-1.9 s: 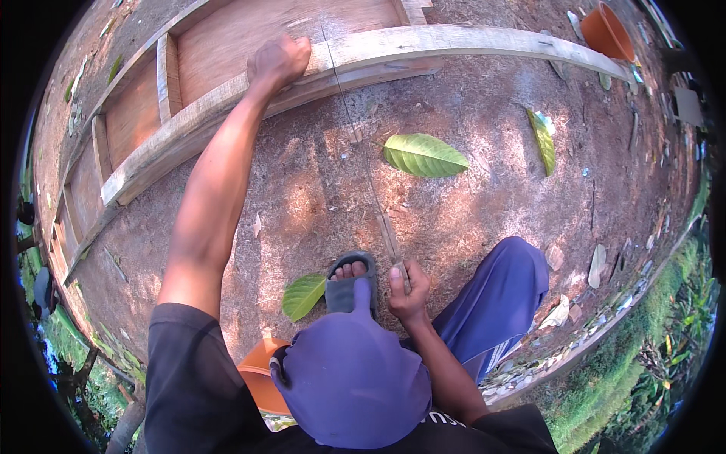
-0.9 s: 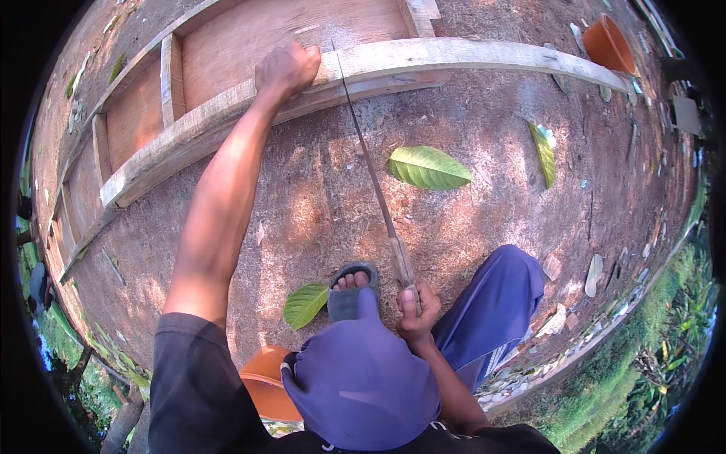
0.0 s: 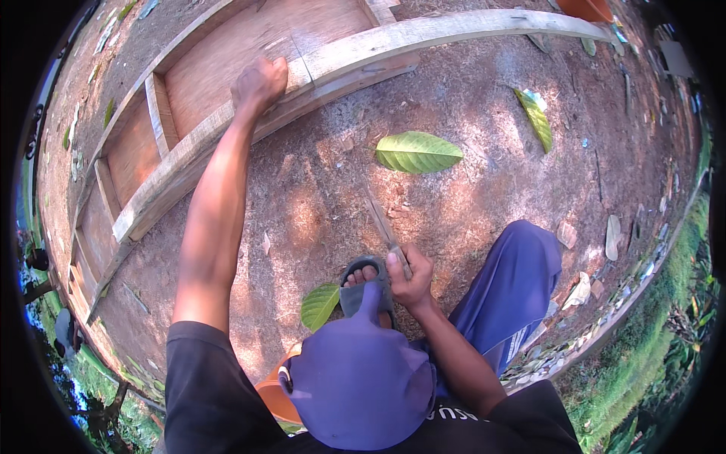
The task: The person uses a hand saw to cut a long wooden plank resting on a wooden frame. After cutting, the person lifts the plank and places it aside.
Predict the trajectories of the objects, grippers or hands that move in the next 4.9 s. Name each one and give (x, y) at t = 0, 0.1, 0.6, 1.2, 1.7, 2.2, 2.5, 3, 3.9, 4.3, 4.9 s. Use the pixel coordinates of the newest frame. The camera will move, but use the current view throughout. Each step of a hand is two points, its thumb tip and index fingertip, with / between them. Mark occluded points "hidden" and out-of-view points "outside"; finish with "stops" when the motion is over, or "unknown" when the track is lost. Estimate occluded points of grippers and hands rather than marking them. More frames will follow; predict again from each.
hand saw with wooden handle: (365, 187) (370, 200) (363, 184) (343, 132) (345, 133) (346, 126) (367, 186) (356, 163) (363, 189) (385, 222) (352, 144)
long wooden plank: (357, 50) (350, 51) (344, 51) (354, 52) (349, 52) (362, 51) (346, 53) (343, 54) (344, 53) (342, 54) (349, 52)
right hand: (392, 251)/(394, 262) (401, 264)/(400, 276) (389, 248)/(391, 255) (363, 183)/(368, 199) (366, 193)/(369, 206) (368, 180)/(373, 202) (399, 253)/(398, 268) (383, 222)/(384, 236) (390, 258)/(391, 265) (411, 289)/(411, 293) (375, 197)/(375, 211)

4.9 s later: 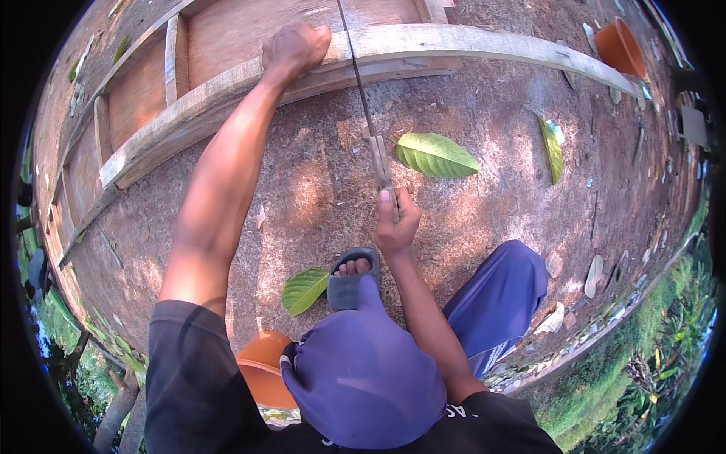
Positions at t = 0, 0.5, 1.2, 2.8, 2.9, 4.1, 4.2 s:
hand saw with wooden handle: (372, 134) (367, 117) (386, 228) (367, 120) (367, 120) (369, 139) (371, 158)
right hand: (385, 193)/(381, 206) (380, 177)/(377, 192) (397, 295)/(396, 299) (379, 183)/(376, 199) (377, 180)/(374, 197) (380, 197)/(379, 212) (385, 230)/(384, 242)

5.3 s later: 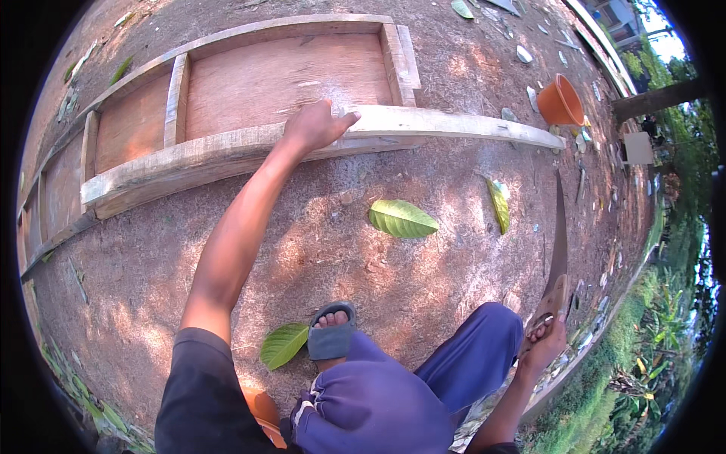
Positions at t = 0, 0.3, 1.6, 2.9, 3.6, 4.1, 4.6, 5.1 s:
hand saw with wooden handle: (558, 263) (584, 307) (533, 244) (515, 253) stops
long wooden plank: (437, 123) (462, 128) (417, 205) (366, 212) (338, 219) (299, 247) (282, 239) (297, 221)
shorter wooden plank: (193, 159) (208, 155) stops
left hand: (355, 117)/(327, 112) (372, 125)/(349, 107) (236, 301)/(229, 281) (156, 269)/(154, 283) (154, 274)/(156, 284) (125, 289)/(126, 292) (124, 277)/(116, 273) (156, 180)/(146, 163)
right hand: (564, 317)/(549, 326) (581, 361)/(568, 368) (476, 276)/(487, 277) (517, 158)/(526, 158) (498, 157)/(506, 160) (500, 185)/(497, 193) (492, 194)/(490, 193) (487, 190)/(489, 185)

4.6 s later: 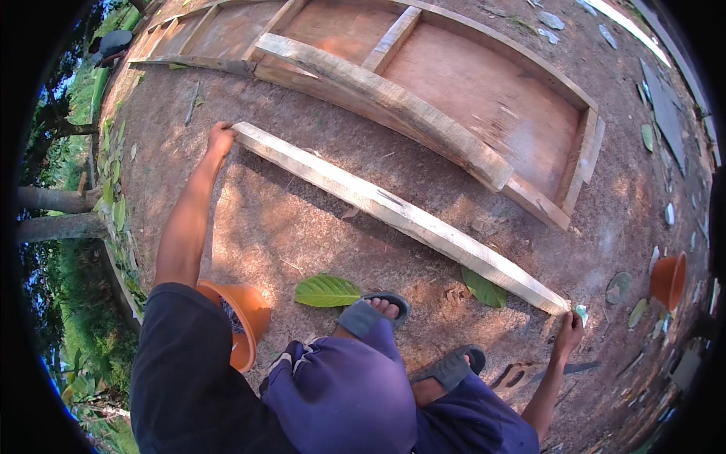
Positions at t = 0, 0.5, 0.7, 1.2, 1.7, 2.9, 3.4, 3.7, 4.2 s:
long wooden plank: (399, 213) (413, 211) (415, 212) (425, 222) (415, 223) (523, 303) (276, 196) (254, 181) (356, 208)
shorter wooden plank: (391, 100) (388, 101) (390, 100) (395, 105) (393, 107) (467, 290) (441, 274) (413, 260) (429, 224)
left hand: (236, 132)/(232, 124) (333, 85)/(332, 66) (343, 80)/(344, 61) (345, 95)/(378, 68) (357, 101)/(381, 75) (424, 285)/(461, 261) (445, 298)/(473, 278) (460, 292)/(480, 278) (473, 277)/(497, 250)
right hand: (570, 313)/(569, 312) (570, 306)/(574, 303) (569, 308)/(573, 305) (567, 310)/(572, 306) (560, 318)/(565, 316) (546, 329)/(550, 323) (553, 330)/(548, 324) (562, 328)/(556, 323) (562, 309)/(559, 312)

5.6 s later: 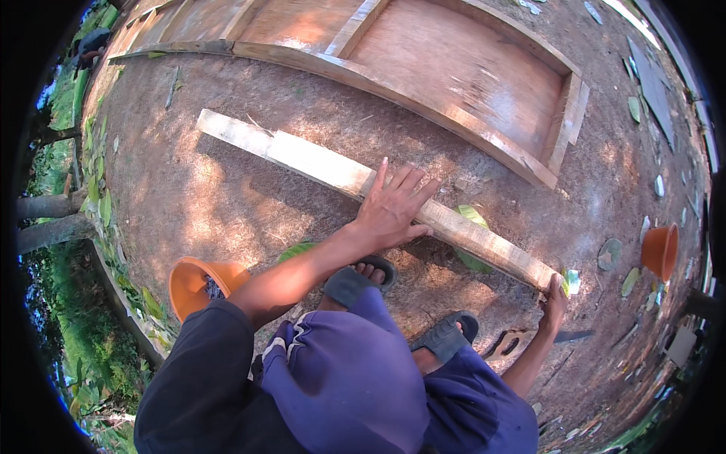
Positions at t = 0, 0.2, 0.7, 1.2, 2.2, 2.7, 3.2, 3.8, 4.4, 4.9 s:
long wooden plank: (244, 136) (241, 136) (380, 215) (385, 238) (396, 237) (436, 136) (429, 92) (454, 109) stops
shorter wooden plank: (420, 210) (409, 208) (403, 251) (398, 269) (394, 263) (394, 263) (394, 263) (394, 263) (387, 252) (457, 169)
left hand: (429, 230)/(434, 178) (399, 211)/(390, 160) (356, 244)/(371, 195) (344, 252)/(359, 212) (298, 221)/(308, 179) (331, 106)/(344, 65) (375, 70)/(372, 37) (278, 137)/(260, 123) (277, 183)/(271, 198) (262, 90)/(267, 88)
right hand: (555, 276)/(552, 279) (555, 278)/(550, 280) (539, 311)/(544, 302) (545, 310)/(536, 310) (552, 299)/(548, 296) (600, 251)/(598, 242) (594, 211)/(593, 207) (550, 278)/(556, 274) (532, 312)/(530, 316) (584, 254)/(582, 249)

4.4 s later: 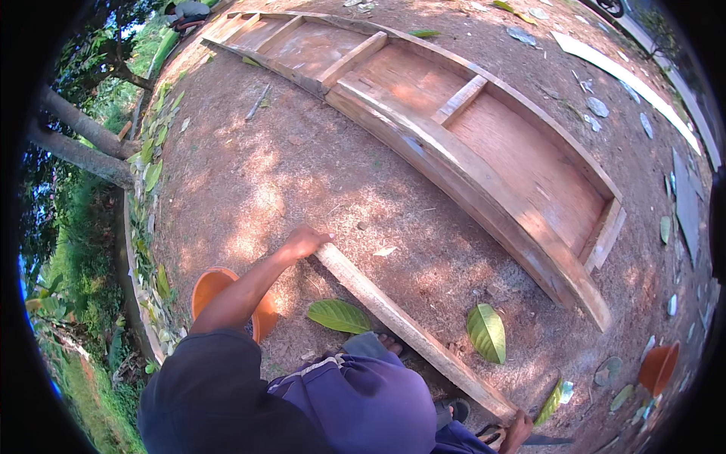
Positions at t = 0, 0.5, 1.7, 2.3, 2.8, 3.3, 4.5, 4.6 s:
shorter wooden plank: (408, 331) (491, 274) (533, 233) (528, 215) (529, 212) (531, 204) (532, 215) (533, 211)
left hand: (329, 241)/(319, 252) (342, 154)/(346, 153) (391, 102)/(384, 101) (394, 91)/(379, 88) (405, 91)/(387, 90) (402, 87)/(378, 88) (414, 138)/(409, 104) (413, 133)/(408, 102)
right hand: (523, 412)/(521, 415) (584, 365)/(584, 360) (607, 320)/(603, 315) (601, 311)/(593, 312) (606, 316)/(596, 309) (604, 311)/(596, 308) (605, 319)/(593, 308) (608, 321)/(594, 307)

